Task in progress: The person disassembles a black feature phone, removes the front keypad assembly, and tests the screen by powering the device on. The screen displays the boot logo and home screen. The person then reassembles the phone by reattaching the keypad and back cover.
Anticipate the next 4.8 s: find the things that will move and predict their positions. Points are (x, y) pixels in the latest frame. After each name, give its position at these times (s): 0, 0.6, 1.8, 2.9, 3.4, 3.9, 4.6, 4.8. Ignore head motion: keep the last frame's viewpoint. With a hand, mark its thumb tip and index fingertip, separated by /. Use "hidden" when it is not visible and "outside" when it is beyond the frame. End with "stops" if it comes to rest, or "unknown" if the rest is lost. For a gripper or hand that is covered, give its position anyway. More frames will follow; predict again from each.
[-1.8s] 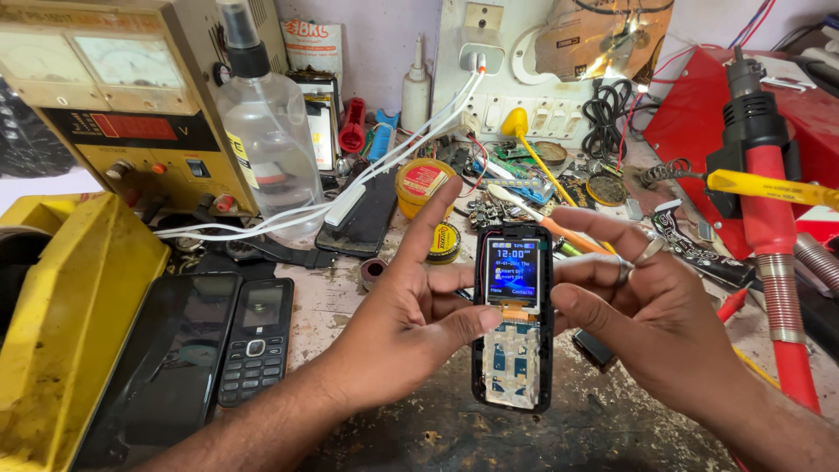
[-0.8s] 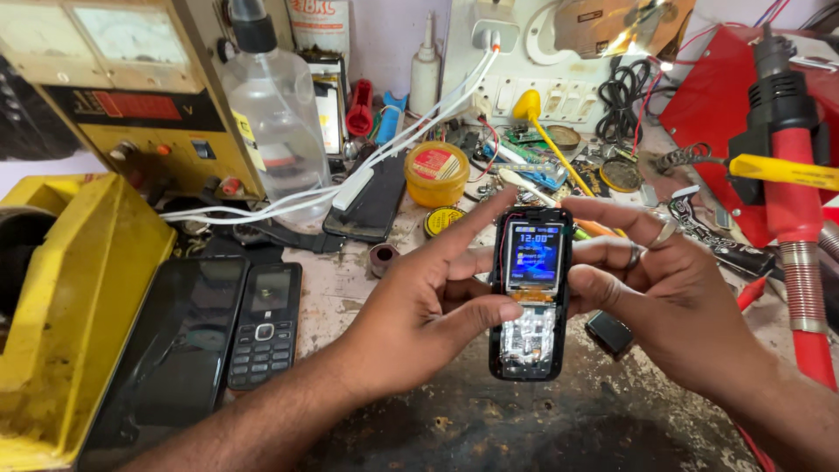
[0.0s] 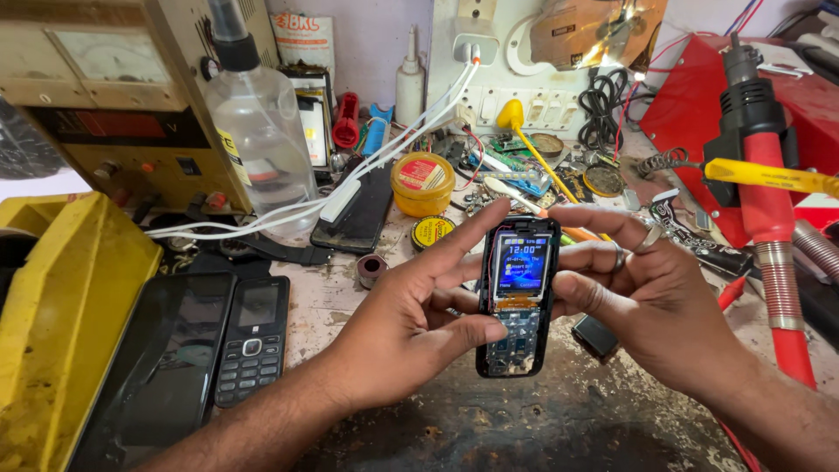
left hand: (499, 335)/(495, 203) (497, 325)/(500, 226) (499, 329)/(497, 228) (489, 312)/(493, 236) (491, 314)/(494, 238) (492, 315)/(495, 239) (493, 315)/(499, 239) (489, 307)/(499, 241)
right hand: (564, 282)/(554, 220) (566, 279)/(560, 209) (563, 284)/(549, 227) (556, 310)/(551, 236) (553, 313)/(547, 244) stops

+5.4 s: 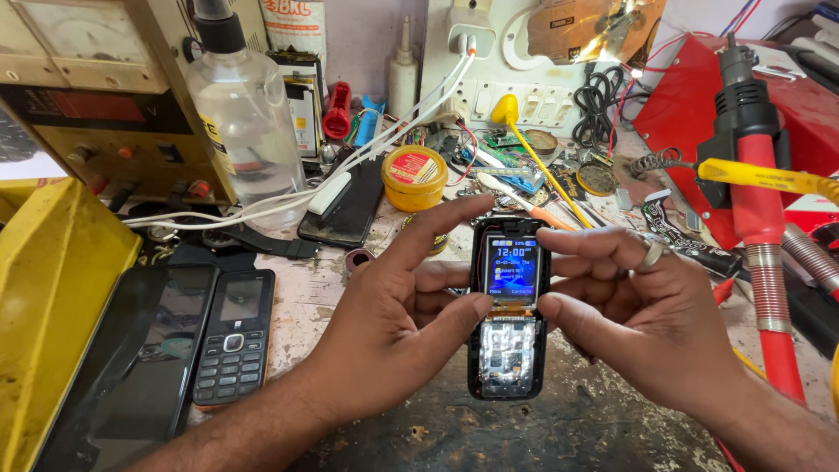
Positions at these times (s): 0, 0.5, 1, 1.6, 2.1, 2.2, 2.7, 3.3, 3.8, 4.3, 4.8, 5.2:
black feature phone body: (509, 308) (510, 309) (510, 311) (509, 311) (510, 311) (509, 310) (512, 312) (519, 324) (524, 333) (515, 327) (506, 342) (512, 362)
left hand: (483, 306)/(488, 206) (482, 308)/(493, 237) (477, 311)/(491, 238) (477, 309)/(491, 236) (477, 309)/(491, 237) (476, 311)/(491, 237) (482, 316)/(495, 250) (485, 324)/(503, 259) (485, 327)/(504, 242) (479, 314)/(494, 226) (476, 329)/(487, 253) (471, 343)/(484, 267)
right hand: (551, 308)/(541, 242) (555, 310)/(547, 244) (557, 311)/(550, 244) (554, 306)/(546, 243) (554, 308)/(548, 242) (543, 315)/(542, 243) (524, 326)/(545, 251) (565, 280)/(554, 261) (574, 259)/(548, 247) (565, 268)/(543, 240) (544, 291)/(517, 263) (546, 295)/(523, 277)

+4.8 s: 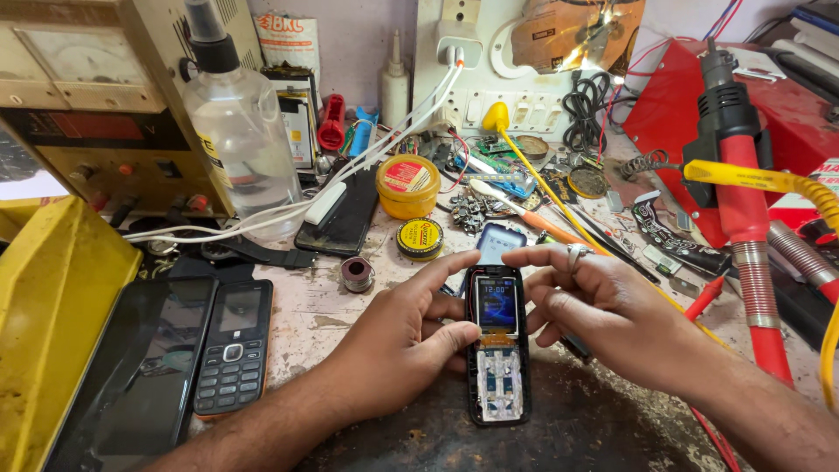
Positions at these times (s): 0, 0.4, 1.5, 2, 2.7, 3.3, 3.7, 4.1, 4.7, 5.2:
black feature phone body: (498, 345) (505, 364) (505, 391) stops
phone front cover: hidden (410, 288) (410, 288) (412, 316) (520, 319) (562, 340) (539, 373) (545, 345) (518, 339) (514, 336)
rubber phone keypad: hidden hidden (381, 342) (400, 345) (507, 404) (495, 430) (507, 418) (546, 401) (547, 378) (544, 376)
left hand: (470, 333)/(479, 258) (466, 347)/(477, 272) (536, 465)/(542, 379) (412, 362)/(376, 312) (534, 344)/(528, 294) (507, 377)/(475, 316) (500, 415)/(502, 365) (504, 402)/(542, 344) (515, 386)/(526, 318) (504, 380)/(522, 327)
right hand: (536, 294)/(509, 267) (537, 298)/(516, 281) (537, 290)/(545, 292) (512, 376)/(522, 290) (547, 388)/(535, 309) (557, 432)/(585, 352) (514, 470)/(572, 396) (516, 435)/(577, 361) (514, 397)/(609, 334) (511, 399)/(608, 335)

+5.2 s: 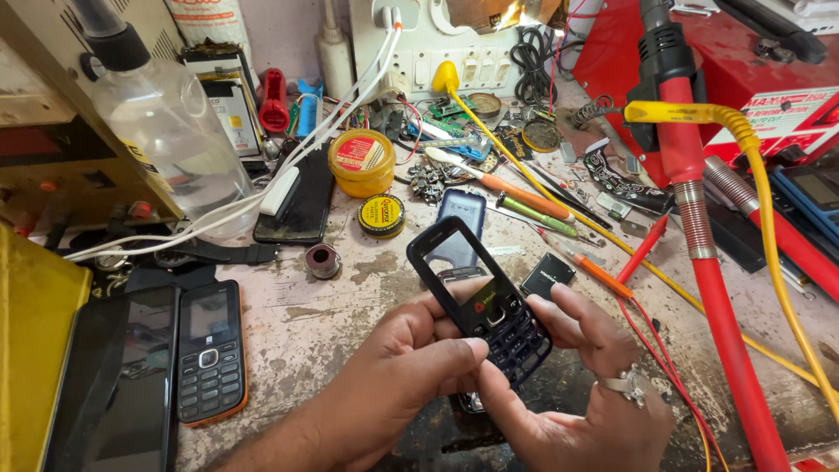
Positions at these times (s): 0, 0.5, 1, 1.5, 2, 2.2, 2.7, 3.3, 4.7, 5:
black feature phone body: (469, 397) (469, 397) (469, 397) (469, 397) (469, 397) (509, 356) (514, 352) (469, 337) (480, 325) (457, 346)
phone front cover: (480, 304) (478, 289) (512, 300) (561, 300) (632, 332) (616, 330) (589, 324) (516, 312) (485, 314) (468, 327)
rubber phone keypad: (509, 338) (504, 334) (519, 358) (547, 354) (621, 367) (615, 368) (591, 363) (527, 353) (494, 366) (476, 380)
left hand: (473, 347)/(487, 292) (475, 321)/(505, 315) (485, 346)/(488, 331) (545, 367)/(545, 338) (527, 366)/(416, 276) (520, 376)/(427, 256) (506, 343)/(487, 280) (464, 312)/(483, 268) (444, 286)/(488, 279) (392, 262)/(469, 229)
right hand: (482, 362)/(563, 294) (464, 363)/(549, 292) (583, 360)/(554, 338) (561, 385)/(569, 332) (686, 359)/(614, 303) (661, 357)/(598, 321) (616, 355)/(584, 319) (563, 333)/(525, 297) (452, 411)/(516, 313) (440, 417)/(497, 324)

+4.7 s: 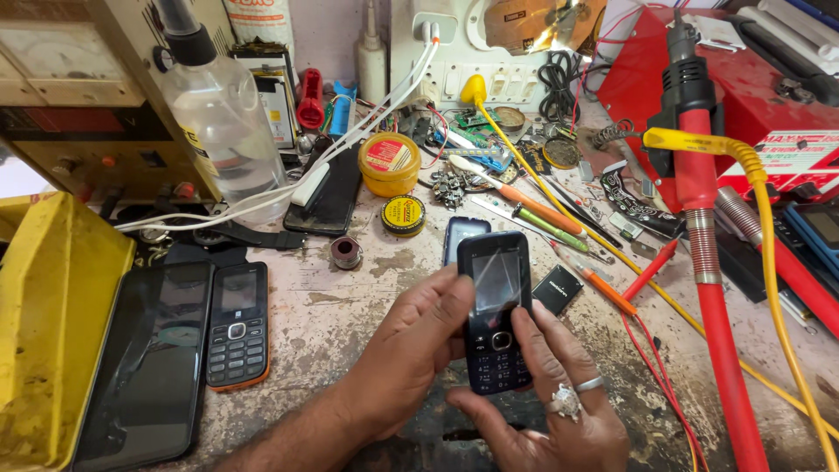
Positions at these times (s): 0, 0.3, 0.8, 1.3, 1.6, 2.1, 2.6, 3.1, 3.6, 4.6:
black feature phone body: (496, 315) (481, 322) (450, 320) (442, 323) (439, 328) (437, 327) (436, 326) (438, 327) (435, 327) (424, 320)
phone front cover: (497, 312) (481, 322) (460, 322) (462, 325) (461, 329) (459, 329) (458, 330) (460, 331) (458, 331) (446, 321)
rubber phone keypad: (499, 362) (482, 371) (461, 374) (465, 378) (462, 381) (460, 382) (458, 384) (459, 386) (458, 386) (439, 376)
left hand: (460, 284)/(500, 282) (416, 257)/(488, 234) (400, 247)/(464, 233) (399, 252)/(467, 235) (395, 247)/(477, 232) (397, 246)/(472, 233) (401, 246)/(474, 236) (400, 247)/(479, 237) (397, 246)/(474, 240) (389, 240)/(463, 228)
right hand: (456, 401)/(524, 316) (444, 407)/(506, 325) (430, 417)/(486, 348) (435, 419)/(490, 348) (436, 428)/(489, 354) (432, 423)/(483, 353) (434, 426)/(484, 358) (434, 432)/(484, 356) (433, 428)/(484, 353) (462, 373)/(439, 322)

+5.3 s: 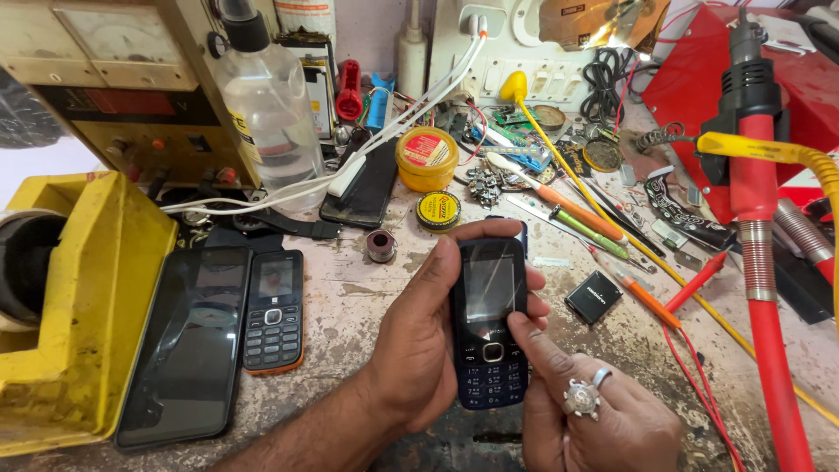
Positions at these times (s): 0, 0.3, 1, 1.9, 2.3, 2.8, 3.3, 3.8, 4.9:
black feature phone body: (490, 323) (491, 323) (492, 325) (489, 323) (485, 317) (484, 325) (486, 326) (486, 327) (503, 359)
phone front cover: (490, 323) (491, 323) (491, 325) (488, 323) (486, 317) (531, 320) (524, 327) (545, 319) (602, 298)
rubber phone keypad: (493, 376) (492, 377) (493, 379) (491, 376) (494, 366) (491, 369) (494, 368) (544, 361) (604, 348)
left hand: (437, 237)/(510, 228) (441, 239)/(512, 231) (444, 239)/(515, 235) (439, 237)/(509, 231) (428, 237)/(496, 232) (467, 256)/(494, 240) (482, 295)/(493, 245) (476, 294)/(501, 243) (487, 286)/(539, 289)
right hand: (541, 367)/(519, 320) (537, 350)/(517, 306) (588, 323)/(573, 285) (547, 410)/(587, 343) (468, 403)/(518, 331) (531, 370)/(539, 315) (490, 410)/(530, 316) (572, 375)/(599, 292) (551, 324)/(549, 296)

